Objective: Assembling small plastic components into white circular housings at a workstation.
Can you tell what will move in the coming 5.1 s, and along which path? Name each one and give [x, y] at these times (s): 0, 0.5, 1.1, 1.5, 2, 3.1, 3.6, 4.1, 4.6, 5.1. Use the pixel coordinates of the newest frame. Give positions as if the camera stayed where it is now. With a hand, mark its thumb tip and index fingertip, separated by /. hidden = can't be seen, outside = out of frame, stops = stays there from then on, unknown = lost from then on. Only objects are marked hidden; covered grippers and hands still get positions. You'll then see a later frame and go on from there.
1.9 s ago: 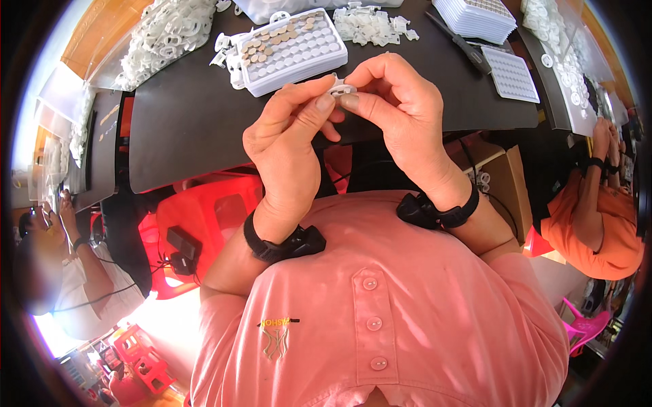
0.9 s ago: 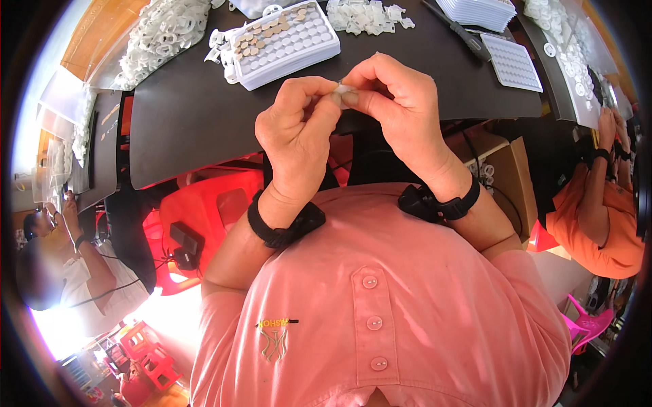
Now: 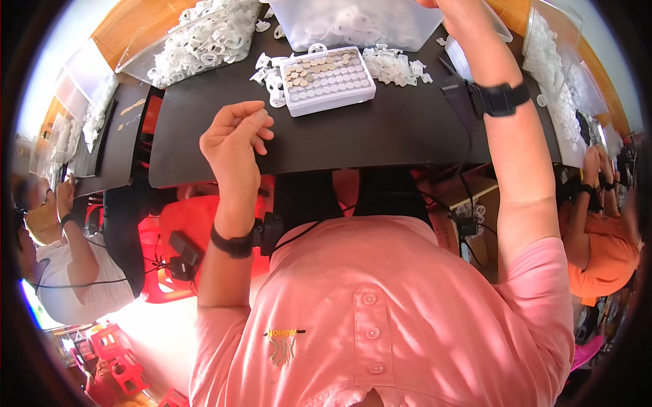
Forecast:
small white plastic cover: hidden hidden hidden hidden [477, 253] hidden hidden hidden [463, 260] [477, 234]
left hand: [257, 111]/[259, 104] [245, 115]/[256, 105] [262, 108]/[256, 93] [245, 91]/[244, 76] [231, 96]/[230, 92] [230, 116]/[231, 105] [220, 122]/[229, 102] [238, 112]/[229, 102] [238, 110]/[229, 99] [231, 114]/[233, 100]
right hand: outside [528, 125]/[526, 126] [468, 125]/[467, 119] [534, 151]/[534, 151] [487, 231]/[486, 232] [458, 270]/[458, 274] [458, 277]/[459, 274] [456, 264]/[455, 269] [460, 262]/[463, 268] [469, 256]/[475, 255]

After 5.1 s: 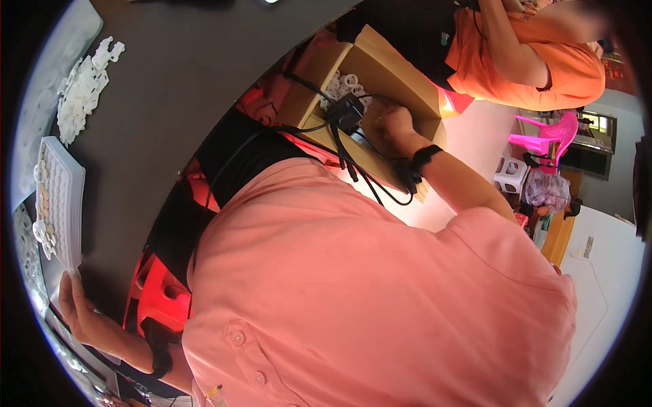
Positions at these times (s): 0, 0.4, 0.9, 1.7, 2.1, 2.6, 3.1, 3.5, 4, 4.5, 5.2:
white circular housing: [71, 272] [74, 272] [73, 269] [64, 274] [72, 301] [81, 300] [79, 272] [81, 271] [79, 268] stops
small white plastic cover: [365, 111] [342, 71] [143, 99] [118, 121] [109, 130] stops
silver button cell battery: hidden hidden hidden hidden hidden hidden hidden [51, 145] [49, 169] [67, 260] [83, 268]
left hand: [75, 286]/[65, 273] [73, 281]/[66, 273] [77, 278]/[69, 273] [67, 284]/[65, 275] [70, 307]/[66, 285] [78, 313]/[74, 286] [76, 286]/[70, 260] [75, 285]/[72, 255] [74, 284]/[68, 251] [71, 280]/[67, 248] [74, 276]/[72, 248]
right hand: [376, 125]/[382, 120] [346, 73]/[355, 67] [149, 99]/[150, 79] [101, 232]/[90, 227] [85, 307]/[68, 313] [93, 298]/[67, 307] [62, 229]/[56, 219] [49, 140]/[48, 143] [48, 158]/[49, 159] [72, 242]/[62, 262] [83, 262]/[82, 260]

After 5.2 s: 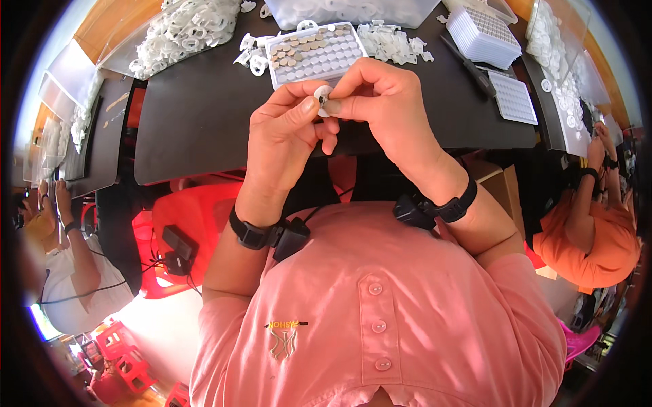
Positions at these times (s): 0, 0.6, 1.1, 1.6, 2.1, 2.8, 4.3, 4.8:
white circular housing: [324, 101] [318, 96] [326, 101] [326, 98] [324, 99] [321, 94] [337, 105] [336, 106]
silver button cell battery: hidden hidden hidden [333, 33] [327, 94] [323, 94] hidden hidden
left hand: [306, 94]/[323, 88] [297, 89]/[319, 84] [303, 92]/[328, 88] [303, 91]/[327, 86] [306, 90]/[327, 85] [306, 92]/[321, 84] [344, 119]/[341, 91] [340, 120]/[338, 90]
right hand: [333, 102]/[341, 102] [353, 75]/[347, 65] [344, 25]/[340, 24] [341, 24]/[337, 25] [344, 93]/[341, 87] [330, 98]/[334, 97] [349, 108]/[353, 107] [350, 109]/[352, 107]

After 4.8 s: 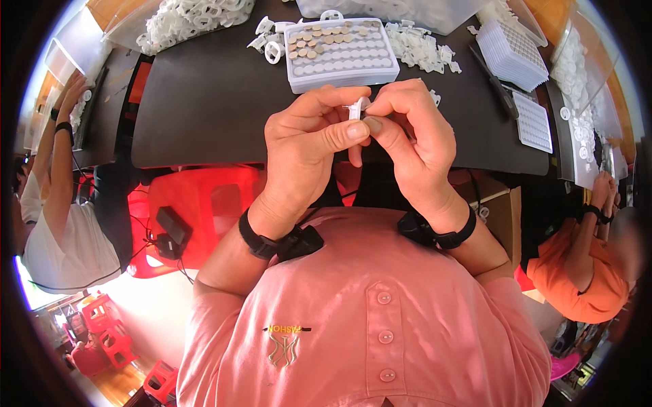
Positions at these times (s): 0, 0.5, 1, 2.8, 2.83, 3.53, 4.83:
white circular housing: [358, 109] [355, 112] [361, 117] [339, 99] [338, 99] [339, 97] [347, 101]
small white plastic cover: [435, 98] [435, 98] [430, 97] [343, 98] [342, 98] [343, 96] [349, 100]
left hand: [360, 125]/[362, 92] [350, 124]/[357, 94] [356, 126]/[363, 96] [314, 94]/[338, 79] [314, 94]/[338, 79] [314, 91]/[337, 79] [333, 103]/[345, 87]
right hand: [373, 115]/[376, 114] [368, 122]/[366, 116] [440, 95]/[442, 89] [350, 96]/[353, 96] [349, 96]/[353, 96] [352, 94]/[354, 96] [355, 96]/[362, 104]

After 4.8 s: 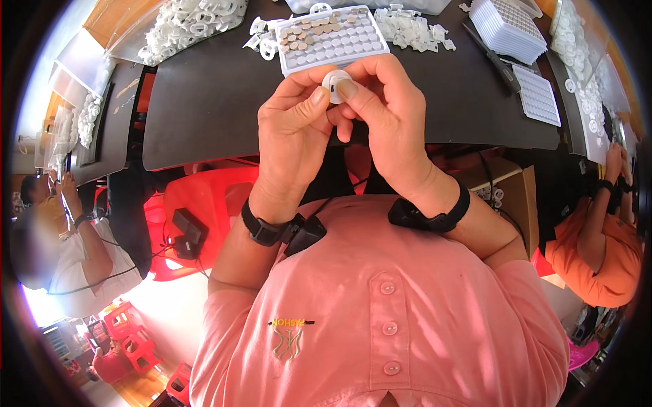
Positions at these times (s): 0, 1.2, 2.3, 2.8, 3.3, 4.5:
small white plastic cover: [340, 85] [345, 89] [337, 92] [328, 93] [341, 95] [355, 94]
left hand: [324, 90]/[335, 74] [329, 92]/[339, 78] [312, 92]/[330, 77] [293, 89]/[317, 77] [315, 96]/[331, 80] [319, 82]/[335, 69]
right hand: [344, 80]/[353, 87] [344, 81]/[358, 89] [336, 92]/[348, 95] [333, 92]/[346, 94] [348, 91]/[353, 91] [360, 99]/[379, 97]

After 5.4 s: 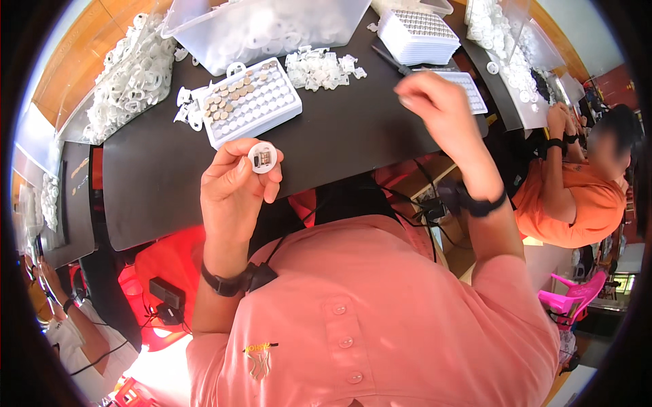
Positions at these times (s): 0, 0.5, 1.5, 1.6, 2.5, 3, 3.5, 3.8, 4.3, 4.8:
small white plastic cover: [345, 110] [370, 97] [392, 160] [371, 154] [258, 149] [258, 151] [262, 147] [262, 147] hidden hidden
left hand: [239, 159]/[256, 142] [239, 157]/[257, 142] [230, 151]/[249, 133] [232, 152]/[249, 133] [235, 146]/[254, 129] [234, 144]/[253, 131] [238, 147]/[255, 134] [235, 147]/[254, 132] [180, 130]/[182, 121] [188, 95]/[211, 59]
right hand: [406, 98]/[405, 93] [388, 99]/[383, 87] [396, 164]/[396, 162] [383, 159]/[380, 153] [262, 144]/[245, 146] [263, 140]/[245, 145] [255, 146]/[248, 137] [267, 147]/[259, 133] outside [307, 122]/[309, 111]

